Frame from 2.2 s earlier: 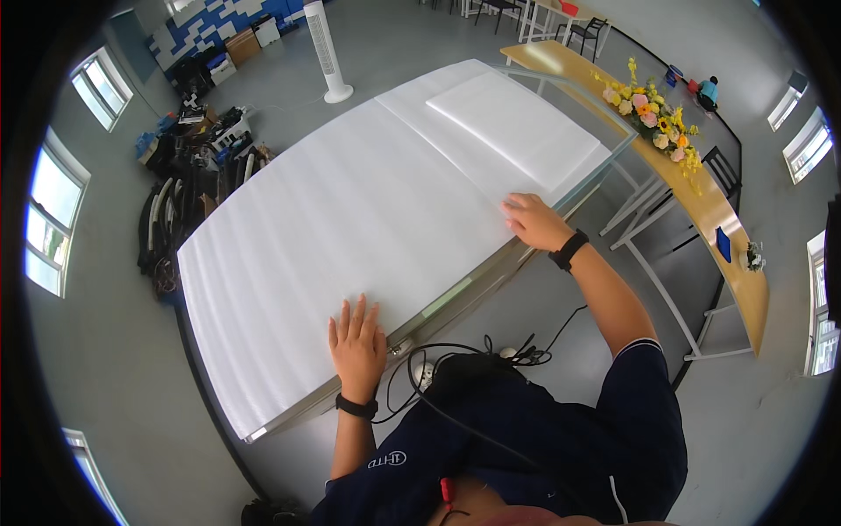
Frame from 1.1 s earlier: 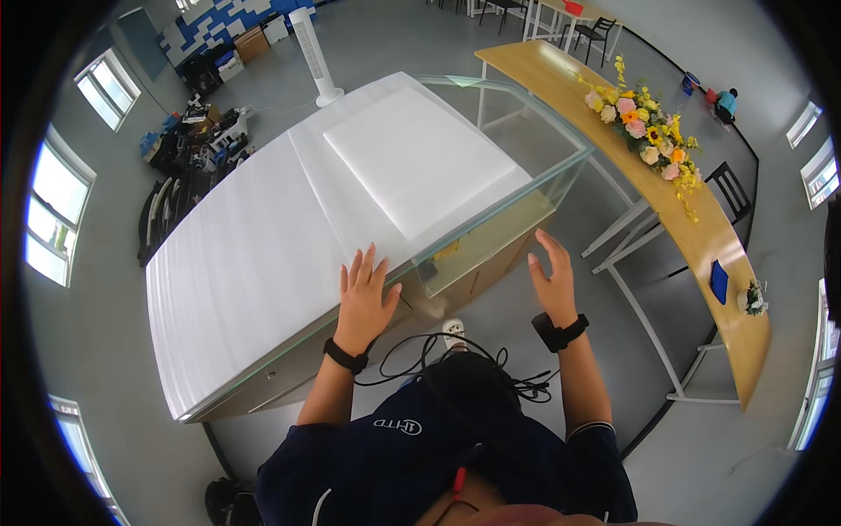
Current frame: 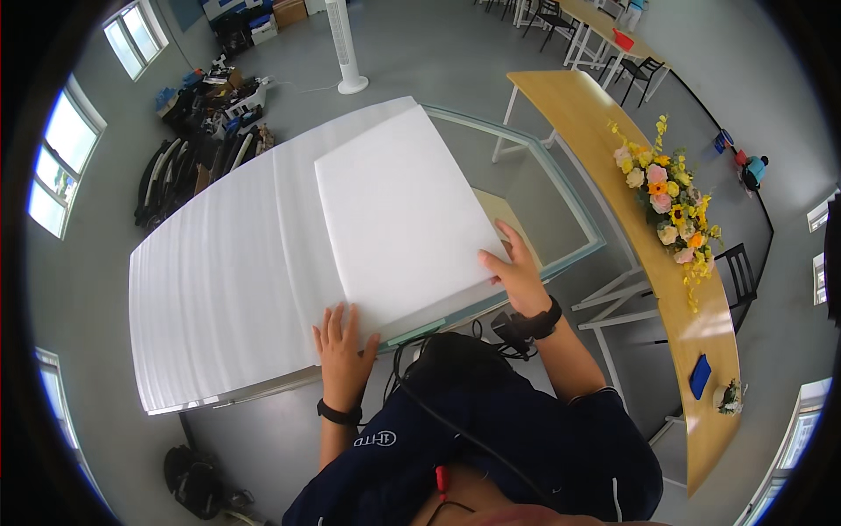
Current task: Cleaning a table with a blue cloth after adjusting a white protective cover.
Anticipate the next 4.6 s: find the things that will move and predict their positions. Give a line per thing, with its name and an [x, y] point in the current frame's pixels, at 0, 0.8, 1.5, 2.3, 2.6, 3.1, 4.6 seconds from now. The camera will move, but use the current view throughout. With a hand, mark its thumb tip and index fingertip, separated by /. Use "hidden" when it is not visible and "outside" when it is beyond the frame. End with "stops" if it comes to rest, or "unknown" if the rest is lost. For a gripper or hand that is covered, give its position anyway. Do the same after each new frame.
small white foam sheet: [405, 217] [532, 191] [521, 190] [520, 194] [520, 195] [523, 194] [525, 185]
left hand: [375, 339]/[353, 308] [436, 315]/[412, 289] [503, 302]/[492, 275] [505, 290]/[501, 268] [504, 289]/[503, 266] [502, 289]/[503, 266] [342, 341]/[319, 325]
right hand: [485, 251]/[495, 223] [603, 224]/[605, 206] [594, 220]/[593, 202] [589, 226]/[591, 210] [589, 227]/[591, 208] [591, 226]/[595, 211] [605, 218]/[608, 208]

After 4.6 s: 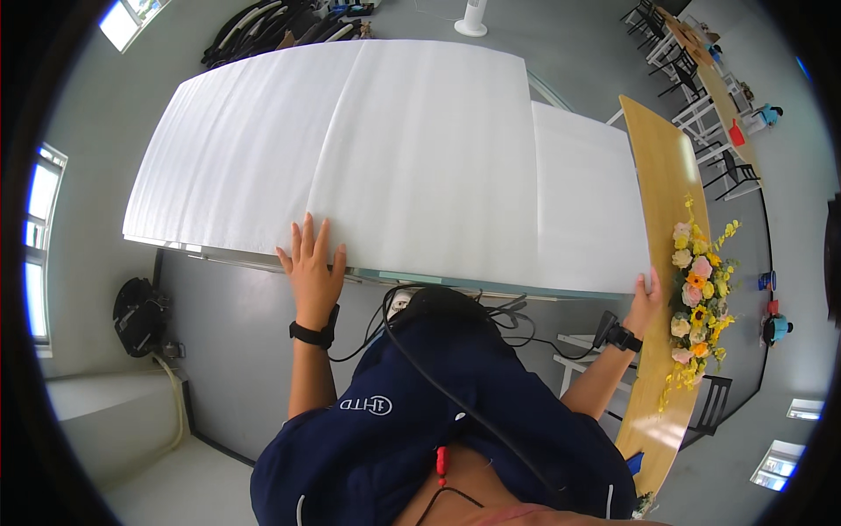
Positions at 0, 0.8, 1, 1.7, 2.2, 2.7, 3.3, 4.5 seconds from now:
left hand: [338, 248]/[324, 221] [338, 251]/[338, 224] [342, 251]/[364, 227] [359, 236]/[374, 231] [362, 236]/[376, 233] [358, 238]/[373, 233] stops
right hand: [641, 275]/[649, 268] [630, 273]/[644, 267] [620, 270]/[631, 260] [549, 192]/[547, 177] [557, 186]/[546, 176] [557, 197]/[548, 178] [561, 198]/[557, 179] [582, 217]/[575, 197]

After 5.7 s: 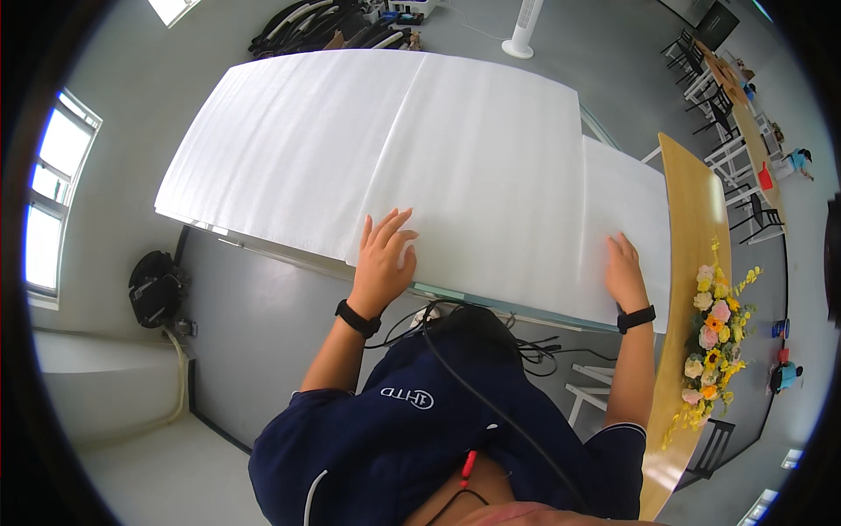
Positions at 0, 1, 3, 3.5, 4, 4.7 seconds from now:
left hand: [407, 249]/[413, 239] [381, 241]/[366, 223] [486, 416]/[495, 407] [559, 462]/[557, 458] [592, 468]/[592, 463] [559, 364]/[557, 362]
right hand: [615, 261]/[611, 239] [544, 363]/[541, 353] [530, 499]/[531, 493] [574, 525]/[580, 520] outside [594, 523]/[596, 524]

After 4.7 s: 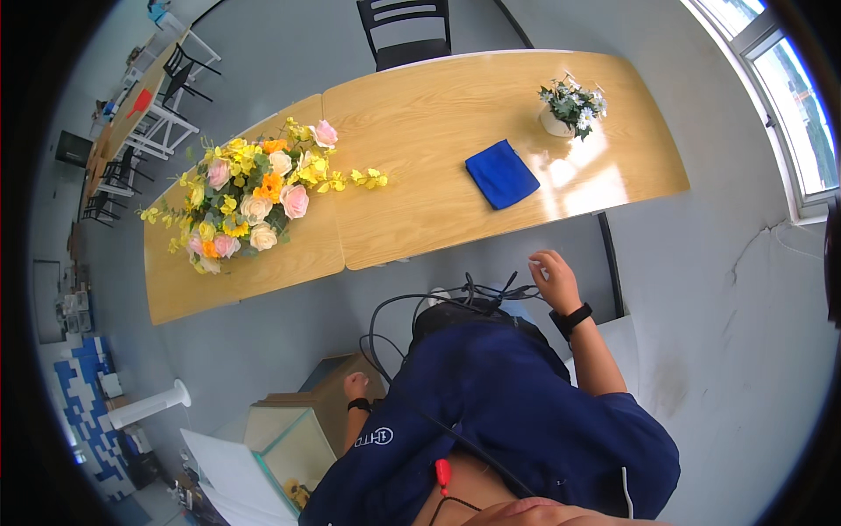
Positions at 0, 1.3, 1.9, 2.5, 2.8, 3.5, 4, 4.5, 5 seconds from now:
blue cloth: [501, 174] [562, 174] [587, 174] [558, 165] [533, 164] [513, 172] [499, 191] [453, 203] [371, 212]
left hand: [361, 371]/[361, 370] [414, 321]/[416, 326] [450, 366]/[448, 369] [441, 398]/[437, 407] [446, 411]/[451, 410] [449, 440]/[455, 434] [443, 440]/[443, 438] [403, 439]/[397, 438] [311, 398]/[307, 393]
right hand: [534, 265]/[535, 259] [571, 195]/[570, 184] [591, 186]/[595, 179] [554, 170]/[562, 165] [530, 171]/[538, 163] [510, 183]/[518, 174] [497, 202]/[504, 189] [450, 208]/[456, 195] [375, 219]/[375, 210]

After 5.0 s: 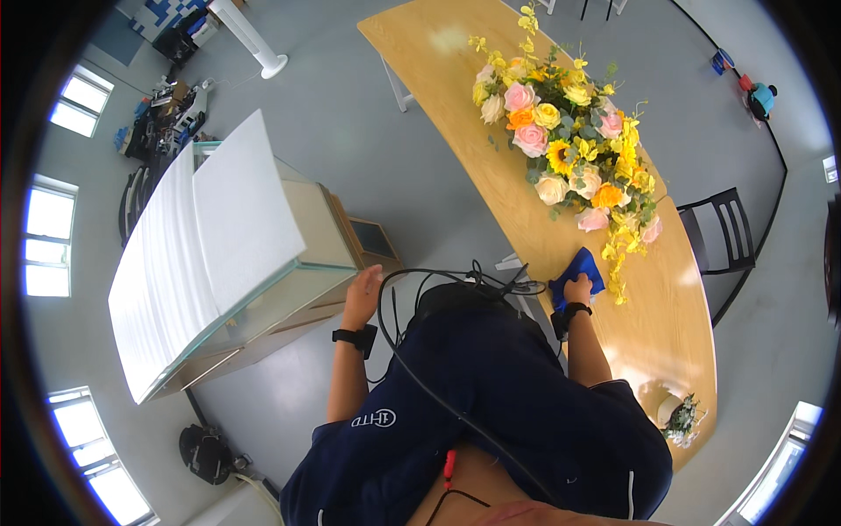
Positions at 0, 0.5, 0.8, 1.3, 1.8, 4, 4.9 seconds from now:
blue cloth: [578, 277] [568, 263] [560, 259] [534, 229] [537, 219] [409, 53] [398, 57]
left hand: [377, 278]/[377, 268] [410, 184]/[410, 180] [427, 148]/[428, 147] [394, 147]/[393, 151] [385, 142]/[385, 147] [274, 85]/[276, 88] [340, 21]/[341, 25]
right hand: [571, 280]/[577, 275] [556, 266]/[564, 266] [547, 258]/[557, 260] [525, 222]/[535, 227] [520, 216]/[527, 226] [407, 47]/[414, 52] [403, 49]/[403, 61]

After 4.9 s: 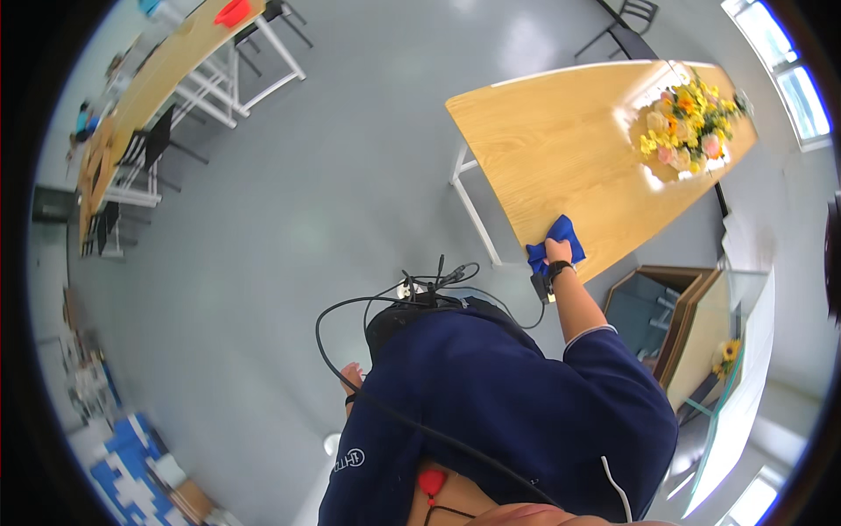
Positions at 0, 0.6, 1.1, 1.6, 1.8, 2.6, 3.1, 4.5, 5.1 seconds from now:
blue cloth: [557, 246] [558, 248] [516, 181] [497, 158] [497, 159] [499, 161] [508, 153] [505, 188] [612, 160]
left hand: [353, 365]/[357, 362] [310, 301]/[316, 302] [298, 220]/[301, 222] [277, 192]/[281, 194] [275, 156]/[278, 161] [308, 115]/[308, 119] [387, 48]/[387, 52] [515, 22]/[512, 26] [505, 16]/[501, 20]
right hand: [548, 240]/[554, 242] [550, 242]/[556, 246] [509, 174]/[517, 181] [490, 147]/[500, 155] [495, 149]/[501, 158] [504, 154]/[505, 158] [513, 145]/[511, 151] [519, 177]/[508, 201] [616, 149]/[624, 168]

